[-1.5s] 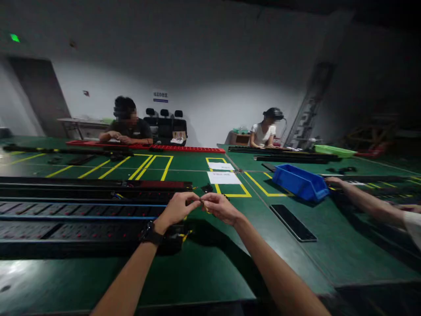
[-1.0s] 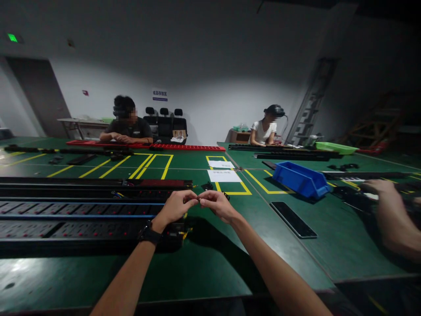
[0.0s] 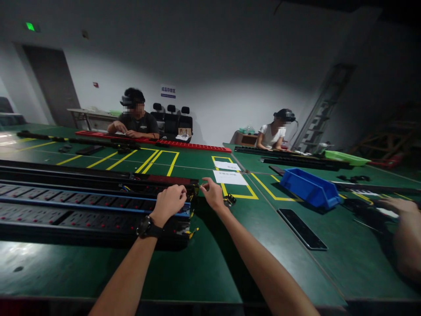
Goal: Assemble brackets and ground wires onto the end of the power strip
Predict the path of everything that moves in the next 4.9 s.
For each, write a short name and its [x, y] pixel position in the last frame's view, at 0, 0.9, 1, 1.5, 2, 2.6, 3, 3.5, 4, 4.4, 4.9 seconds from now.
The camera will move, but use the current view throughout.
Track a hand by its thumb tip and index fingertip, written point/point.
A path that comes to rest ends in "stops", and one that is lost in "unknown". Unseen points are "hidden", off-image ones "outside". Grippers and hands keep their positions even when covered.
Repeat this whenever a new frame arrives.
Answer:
right hand: [202, 188]/[202, 180] [203, 189]/[202, 184] [203, 189]/[202, 184] [204, 187]/[203, 186] [205, 186]/[203, 186] [204, 189]/[204, 183] [204, 186]/[202, 186] [206, 186]/[203, 187] [204, 189]/[204, 183] [239, 194]/[237, 192] [238, 194]/[234, 192]

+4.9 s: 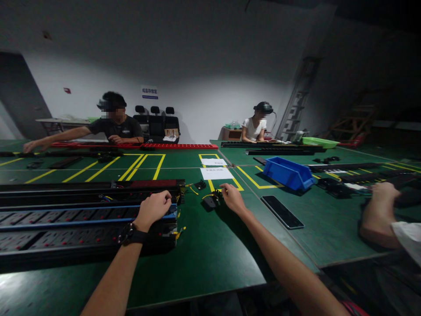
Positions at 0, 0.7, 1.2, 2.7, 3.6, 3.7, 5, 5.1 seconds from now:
black metal bracket: [217, 196] [223, 193] [227, 192] [239, 182] [206, 198] [204, 200] stops
black metal bracket: [209, 203] [208, 203] [219, 198] [222, 201] stops
right hand: [223, 189]/[220, 187] [204, 206]/[202, 195] [223, 193]/[221, 186] [243, 180]/[242, 182] [210, 194]/[205, 194] [208, 195]/[204, 196] [205, 196]/[206, 201] [204, 198]/[205, 200]

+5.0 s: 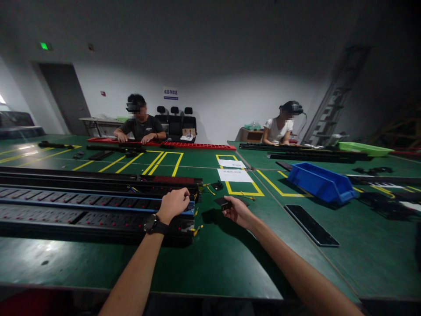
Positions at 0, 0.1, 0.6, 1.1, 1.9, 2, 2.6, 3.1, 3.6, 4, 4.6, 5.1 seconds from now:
black metal bracket: [222, 203] [222, 202] [216, 174] [209, 181] stops
right hand: [223, 196]/[224, 201] [222, 198]/[223, 200] [218, 175]/[218, 175] [217, 182]/[215, 181] [213, 183]/[211, 182] [213, 183]/[211, 182] [213, 183]/[211, 182] [206, 184]/[209, 182] [206, 186]/[208, 182] stops

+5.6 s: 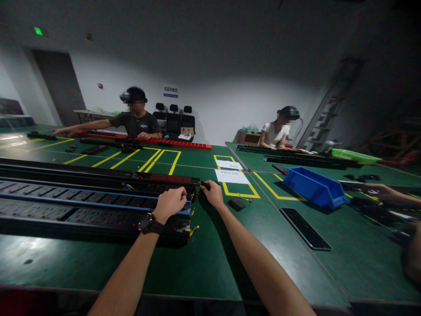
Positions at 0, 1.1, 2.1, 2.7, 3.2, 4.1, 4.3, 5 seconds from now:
yellow-green ground wire: [245, 199] [245, 199] [245, 199] [245, 199] [246, 201] [248, 197] [249, 196] [252, 194]
right hand: [204, 187]/[204, 185] [205, 189]/[203, 188] [219, 182]/[224, 172] [250, 196]/[251, 194] [252, 201]/[248, 201] [249, 197]/[248, 197] [248, 198]/[246, 197] [250, 189]/[254, 193]

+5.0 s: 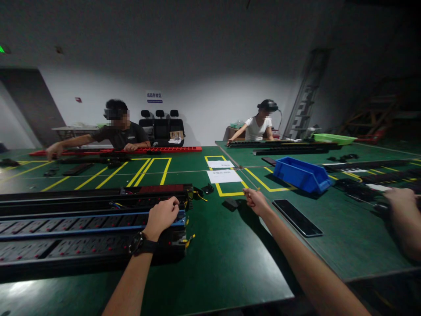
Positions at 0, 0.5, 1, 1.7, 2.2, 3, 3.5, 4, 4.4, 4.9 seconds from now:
yellow-green ground wire: [245, 193] [243, 192] [245, 194] hidden hidden [235, 195] [208, 219] [205, 219] [199, 217] [198, 215]
left hand: [176, 206]/[177, 206] [176, 206]/[178, 205] [177, 206]/[178, 205] [177, 206]/[178, 205] [177, 206]/[178, 205] [176, 206]/[178, 205] [198, 214]/[201, 209] [198, 216]/[199, 215] [196, 211]/[196, 213] [196, 211]/[196, 215]
right hand: [242, 188]/[246, 192] [242, 190]/[242, 191] [243, 195]/[240, 195] [238, 206]/[227, 197] unknown

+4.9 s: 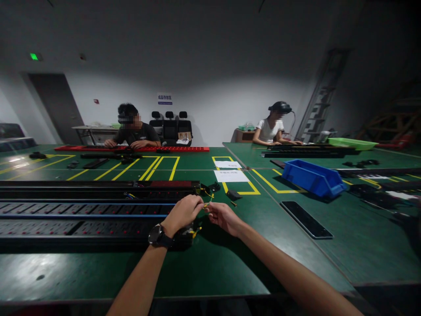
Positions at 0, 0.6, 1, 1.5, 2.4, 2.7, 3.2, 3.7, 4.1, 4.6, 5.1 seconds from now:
yellow-green ground wire: [206, 207] [206, 208] [206, 209] [205, 198] [204, 202] [203, 202] [203, 207] [204, 211] [205, 209] [205, 207] [203, 206]
left hand: [204, 204]/[203, 208] [204, 211]/[205, 211] [203, 209]/[202, 209] [196, 200]/[195, 200] [197, 200]/[199, 201] [197, 199]/[197, 200] [201, 201]/[201, 205] [205, 208]/[204, 208] [204, 208]/[204, 210] [203, 210]/[204, 211] [198, 210]/[200, 210]
right hand: [209, 203]/[206, 207] [209, 202]/[207, 207] [208, 205]/[205, 204] [209, 202]/[207, 204] [208, 204]/[207, 208] [208, 204]/[206, 209] [207, 207]/[205, 210] [206, 212]/[204, 209] [206, 213]/[205, 209] [208, 210]/[206, 206] [209, 208]/[205, 205]

